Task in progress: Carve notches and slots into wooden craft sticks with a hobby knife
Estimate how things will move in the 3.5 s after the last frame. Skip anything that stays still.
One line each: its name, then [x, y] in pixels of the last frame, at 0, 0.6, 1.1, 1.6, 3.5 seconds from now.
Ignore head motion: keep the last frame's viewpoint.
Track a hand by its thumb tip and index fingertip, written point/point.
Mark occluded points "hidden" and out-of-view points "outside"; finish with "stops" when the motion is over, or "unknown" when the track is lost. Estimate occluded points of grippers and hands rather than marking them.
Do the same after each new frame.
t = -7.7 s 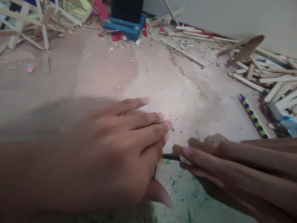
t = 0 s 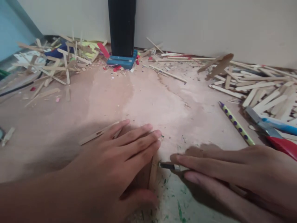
hobby knife: [176, 167] [170, 164] [172, 164] [169, 164] [172, 164]
left hand: [157, 193]/[160, 144] [160, 192]/[161, 142] [161, 187]/[161, 142] [158, 190]/[161, 140] [159, 191]/[161, 142]
right hand: [179, 185]/[162, 162] [157, 188]/[148, 163] [159, 188]/[149, 166] [193, 170]/[163, 159] [192, 169]/[169, 163]

